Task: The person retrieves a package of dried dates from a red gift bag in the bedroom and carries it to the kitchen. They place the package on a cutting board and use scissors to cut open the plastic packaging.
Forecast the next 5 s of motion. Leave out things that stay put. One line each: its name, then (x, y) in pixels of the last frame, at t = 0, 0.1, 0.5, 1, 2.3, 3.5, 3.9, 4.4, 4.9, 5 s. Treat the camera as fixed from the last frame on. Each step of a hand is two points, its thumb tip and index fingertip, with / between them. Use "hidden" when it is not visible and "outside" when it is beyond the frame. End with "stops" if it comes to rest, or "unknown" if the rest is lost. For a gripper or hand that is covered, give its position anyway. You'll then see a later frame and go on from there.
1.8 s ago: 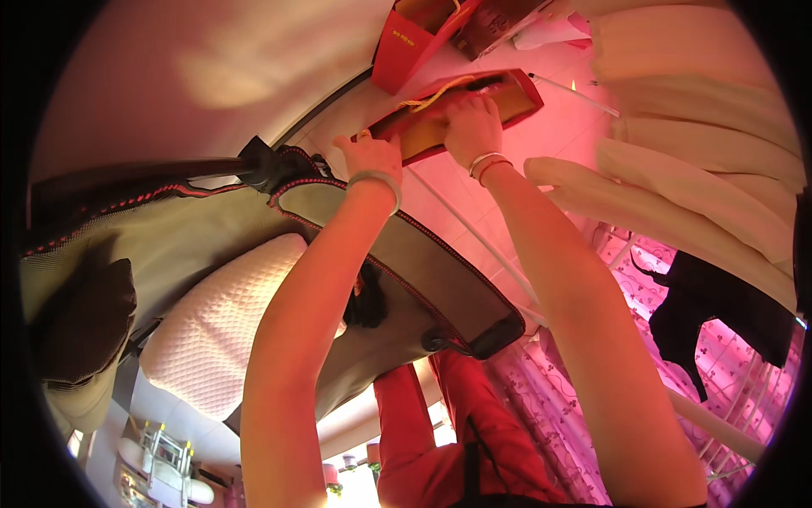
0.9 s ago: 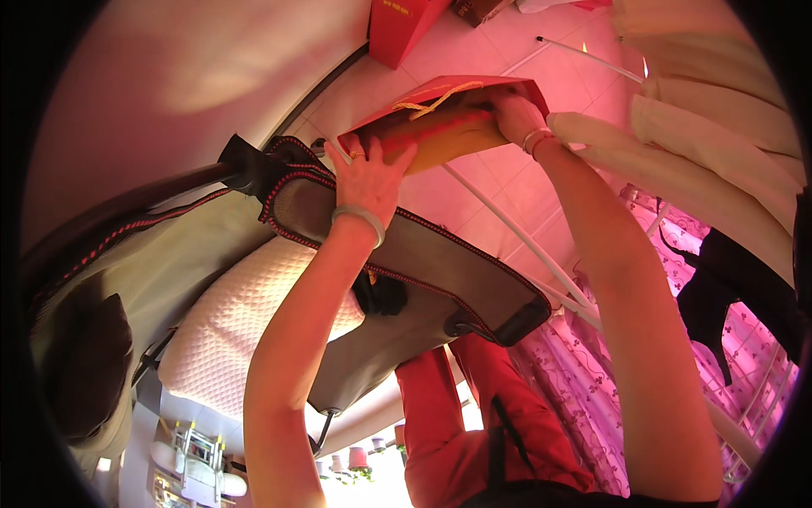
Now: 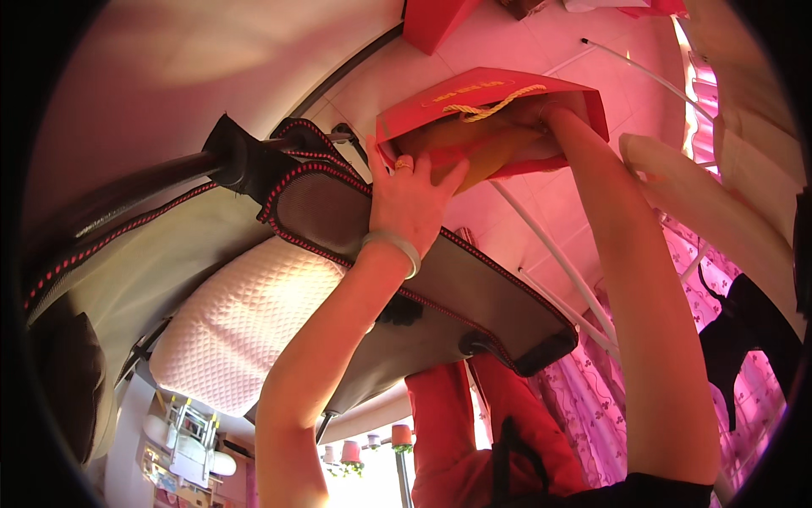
red gift bag: (490, 127) (493, 127) (496, 131) (495, 131) (482, 141) (475, 142) (475, 119) (466, 92) (465, 67) (475, 69)
package of dried dates: hidden hidden hidden hidden hidden hidden hidden (549, 75) (463, 165) (448, 170)
left hand: (434, 189)/(461, 156) (432, 191)/(463, 158) (437, 196)/(467, 167) (435, 194)/(464, 166) (449, 222)/(432, 197) (471, 212)/(468, 211) (479, 186)/(476, 191) (468, 150)/(464, 147) (410, 107)/(391, 67) (408, 118)/(404, 91)
right hand: (521, 98)/(509, 89) (522, 96)/(516, 88) (526, 94)/(526, 85) (521, 94)/(525, 81) (506, 126)/(509, 95) (474, 147)/(479, 142) (486, 150)/(500, 138) (552, 101)/(551, 84) (476, 153)/(455, 156) (464, 148)/(444, 153)

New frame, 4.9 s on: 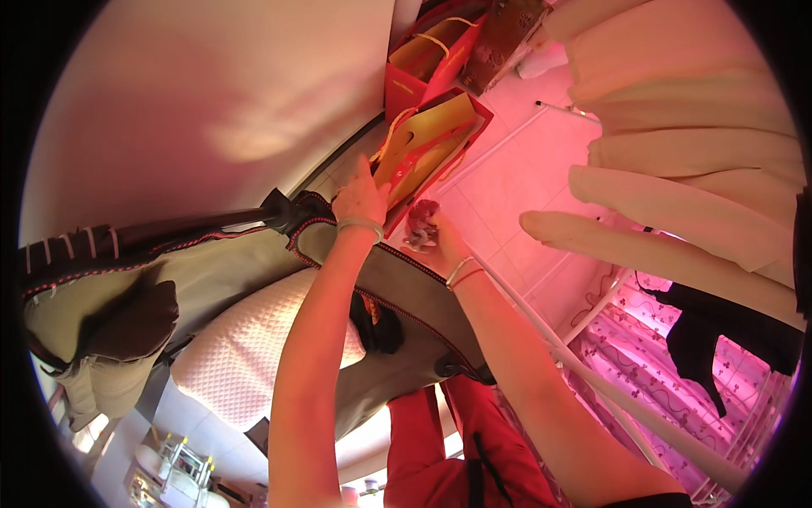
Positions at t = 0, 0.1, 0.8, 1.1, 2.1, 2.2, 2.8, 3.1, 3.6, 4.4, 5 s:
red gift bag: (425, 150) (433, 150) (458, 87) (466, 92) (466, 92) (466, 92) (466, 92) (466, 92) hidden hidden hidden
package of dried dates: (422, 225) (412, 229) (461, 134) (465, 146) (499, 398) (507, 455) outside outside outside hidden hidden
left hand: (382, 186)/(369, 158) (382, 194)/(379, 174) (405, 133)/(401, 108) (422, 157)/(416, 144) (453, 404)/(446, 334) (474, 475)/(446, 409) outside outside outside unknown
right hand: (430, 215)/(418, 219) (423, 212)/(409, 217) (465, 133)/(459, 133) (468, 145)/(459, 142) (574, 390)/(511, 347) (601, 446)/(554, 382) unknown

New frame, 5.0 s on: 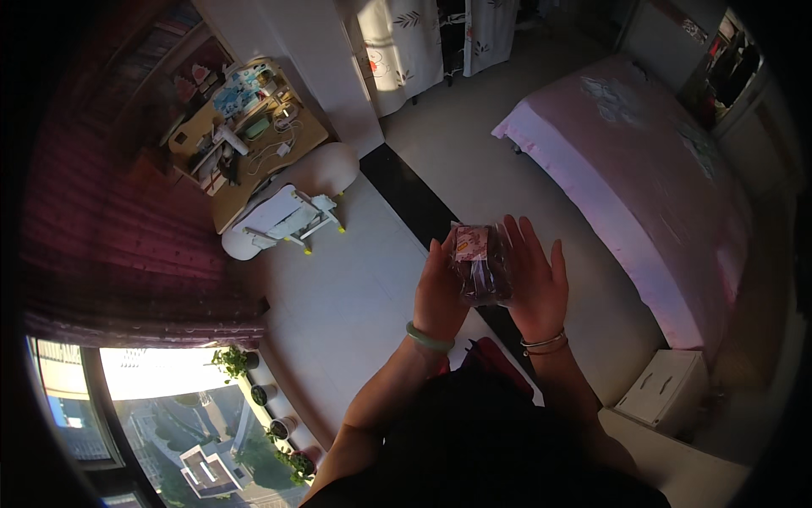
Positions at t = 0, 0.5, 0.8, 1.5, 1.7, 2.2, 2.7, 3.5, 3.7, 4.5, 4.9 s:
package of dried dates: (480, 263) (510, 92) (501, 49) outside outside outside outside outside outside outside outside
left hand: (432, 245)/(468, 229) (480, 76)/(504, 77) (473, 38)/(491, 39) outside outside outside outside outside outside outside outside
right hand: (559, 244)/(520, 221) (567, 87)/(538, 78) (545, 40)/(521, 39) outside outside outside outside outside outside stops

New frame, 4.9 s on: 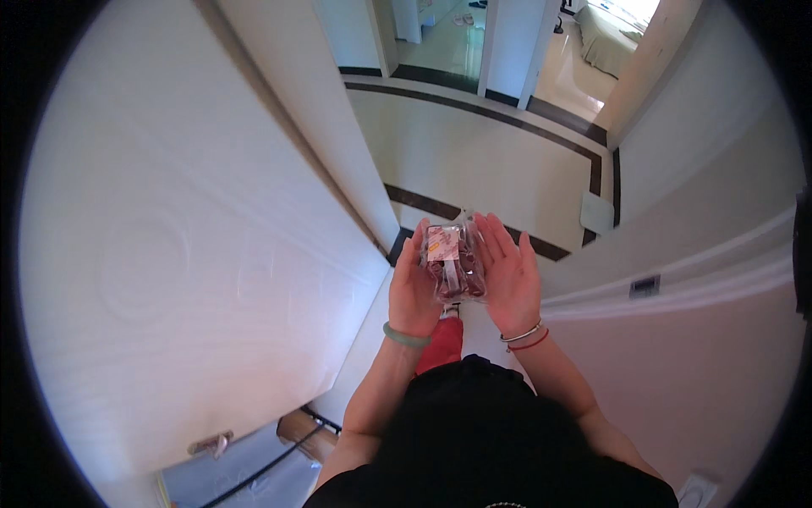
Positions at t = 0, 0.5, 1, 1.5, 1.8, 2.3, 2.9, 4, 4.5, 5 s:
package of dried dates: (452, 260) (468, 89) (396, 41) (313, 32) (293, 29) (250, 32) (217, 41) (171, 66) (154, 84) (135, 108)
left hand: (408, 241)/(430, 219) (432, 74)/(446, 71) (364, 45)/(374, 41) (290, 41)/(298, 38) (272, 35)/(279, 34) (236, 38)/(239, 38) (207, 47)/(209, 45) (164, 72)/(164, 71) (148, 90)/(148, 90) (130, 113)/(130, 115)
right hand: (528, 232)/(490, 213) (512, 64)/(485, 62) (424, 18)/(402, 27) (332, 10)/(317, 21) (308, 10)/(297, 20) (259, 17)/(251, 26) (225, 28)/(219, 36) (175, 57)/(171, 63) (156, 76)/(153, 83) (133, 103)/(132, 110)

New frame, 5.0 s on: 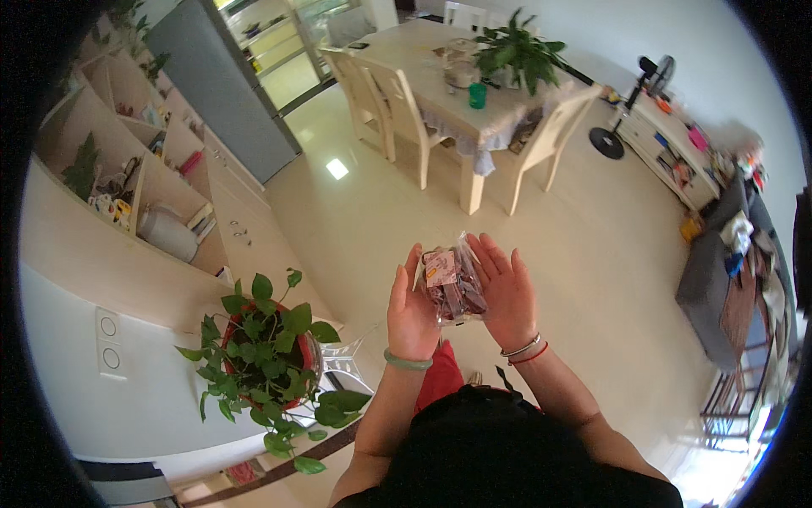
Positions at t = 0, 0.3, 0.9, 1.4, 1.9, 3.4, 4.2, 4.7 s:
package of dried dates: (450, 283) (408, 186) (337, 105) (311, 66) (322, 43) (399, 47) (402, 51) (379, 44)
clear plastic cup with yellow residue: hidden hidden (423, 46) (423, 46) (423, 46) (423, 46) (420, 46) (392, 35)
left hand: (398, 269)/(421, 245) (361, 184)/(383, 168) (308, 110)/(320, 100) unknown
right hand: (517, 251)/(480, 236) (457, 153)/(428, 152) (364, 78)/(349, 87) (330, 45)/(319, 53) (342, 32)/(336, 35) (416, 42)/(422, 48) (420, 48)/(425, 56) (395, 35)/(398, 43)

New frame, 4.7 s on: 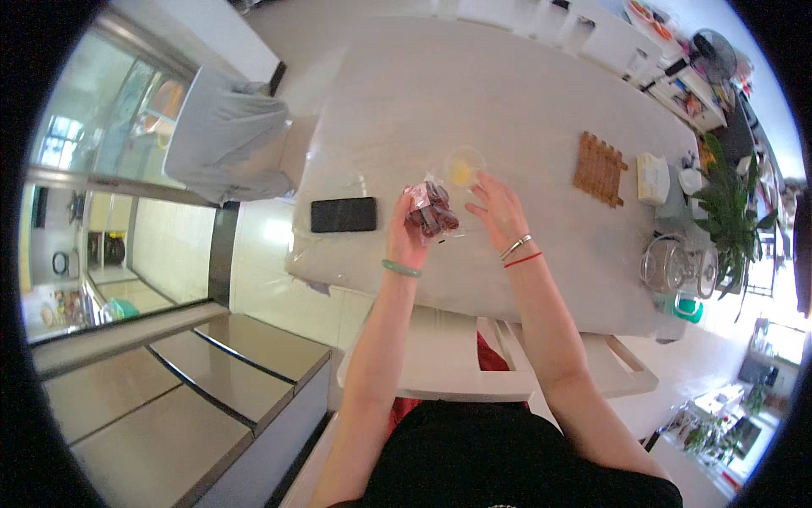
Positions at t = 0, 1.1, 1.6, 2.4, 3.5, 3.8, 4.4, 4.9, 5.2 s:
package of dried dates: (430, 210) (186, 290) (148, 283) (122, 295) (129, 309) (129, 309) (126, 311) stops
clear plastic cup with yellow residue: (463, 169) (173, 266) (136, 265) (113, 286) (125, 315) (131, 315) hidden hidden hidden
left hand: (407, 195)/(419, 187) (174, 299)/(176, 286) (142, 294)/(143, 283) (119, 305)/(120, 299) (126, 319)/(136, 324) (128, 319)/(133, 321) (126, 321)/(131, 320) stops
right hand: (483, 171)/(475, 172) (174, 258)/(186, 254) (135, 260)/(144, 259) (111, 279)/(119, 278) (123, 311)/(129, 310) (130, 310)/(136, 310) (140, 309)/(144, 310) stops

